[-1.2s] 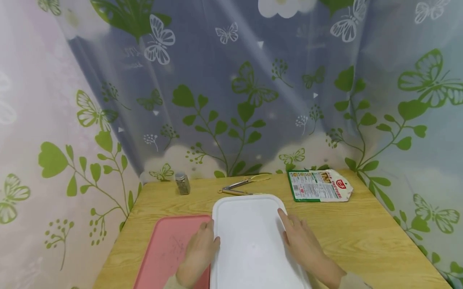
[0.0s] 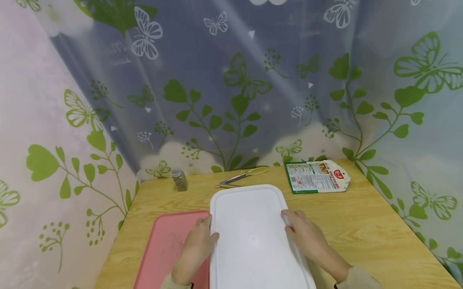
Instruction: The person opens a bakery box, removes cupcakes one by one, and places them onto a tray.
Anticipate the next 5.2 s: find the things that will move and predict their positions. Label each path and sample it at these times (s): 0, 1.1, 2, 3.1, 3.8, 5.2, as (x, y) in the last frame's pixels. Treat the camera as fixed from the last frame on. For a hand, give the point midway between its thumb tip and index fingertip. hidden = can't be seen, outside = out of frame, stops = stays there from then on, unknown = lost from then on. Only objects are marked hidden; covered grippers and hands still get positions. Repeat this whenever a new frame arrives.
white plastic box lid: (254, 238) (264, 228) (286, 224) (322, 221) (344, 221) (356, 229)
left hand: (216, 219) (226, 210) (247, 204) (283, 210) (302, 215) (322, 221)
right hand: (281, 216) (290, 210) (309, 208) (341, 204) (361, 200) (367, 207)

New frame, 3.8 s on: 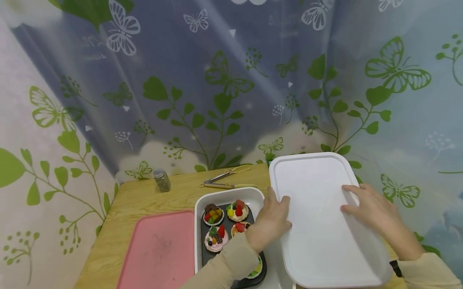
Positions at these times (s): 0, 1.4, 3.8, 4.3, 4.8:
white plastic box lid: (323, 214) (334, 221) (332, 240) (331, 241) (326, 235)
left hand: (284, 210) (302, 215) unknown
right hand: (337, 194) (343, 200) (338, 219) (339, 220) (337, 207)

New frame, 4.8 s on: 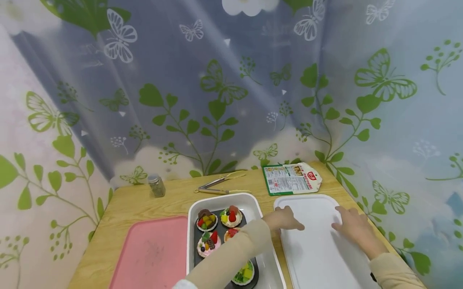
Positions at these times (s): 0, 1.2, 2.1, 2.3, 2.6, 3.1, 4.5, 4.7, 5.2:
chocolate cupcake with fruit topping: (206, 221) (206, 221) hidden hidden hidden (207, 220) (208, 218) (208, 217) (206, 207)
left hand: (293, 215) (224, 189) (217, 206) (216, 208) (214, 210) (211, 213) (212, 211) (211, 211) (211, 201)
right hand: (330, 212) (272, 186) (255, 202) (254, 205) (252, 207) (252, 211) stops

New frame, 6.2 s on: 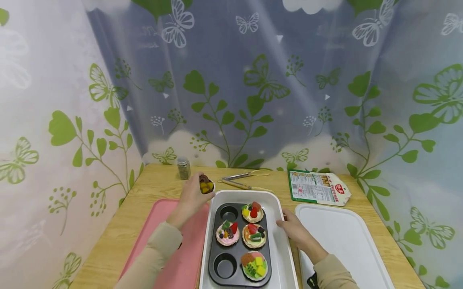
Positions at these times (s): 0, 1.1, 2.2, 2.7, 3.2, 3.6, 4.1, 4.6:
chocolate cupcake with fruit topping: (205, 185) (170, 198) (166, 204) stops
left hand: (210, 181) (177, 194) (172, 195) (206, 178) (232, 202) (233, 214) (235, 221) (235, 226)

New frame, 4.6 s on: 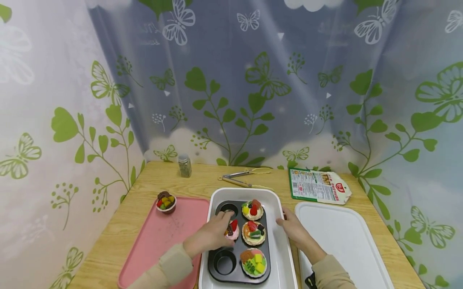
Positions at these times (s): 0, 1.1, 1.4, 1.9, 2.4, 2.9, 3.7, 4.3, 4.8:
pink frosted cupcake with fruit topping: (229, 230) (230, 231) (230, 230) (231, 222) (229, 213) (228, 209) (207, 196) (194, 192) (190, 194)
left hand: (235, 224) (233, 227) (234, 226) (234, 219) (233, 209) (231, 203) (211, 190) (198, 187) (194, 189)

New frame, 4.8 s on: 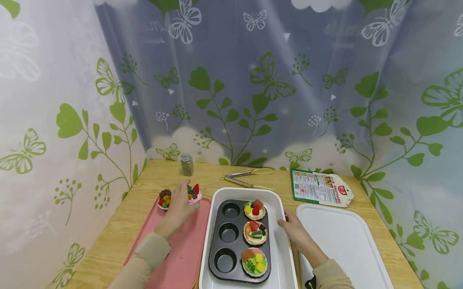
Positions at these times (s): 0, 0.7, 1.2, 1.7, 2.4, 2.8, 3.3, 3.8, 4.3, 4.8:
left hand: (196, 188) (197, 193) (198, 194) (197, 195) (199, 190) (212, 178) (236, 184) (251, 200) (257, 219) (259, 223)

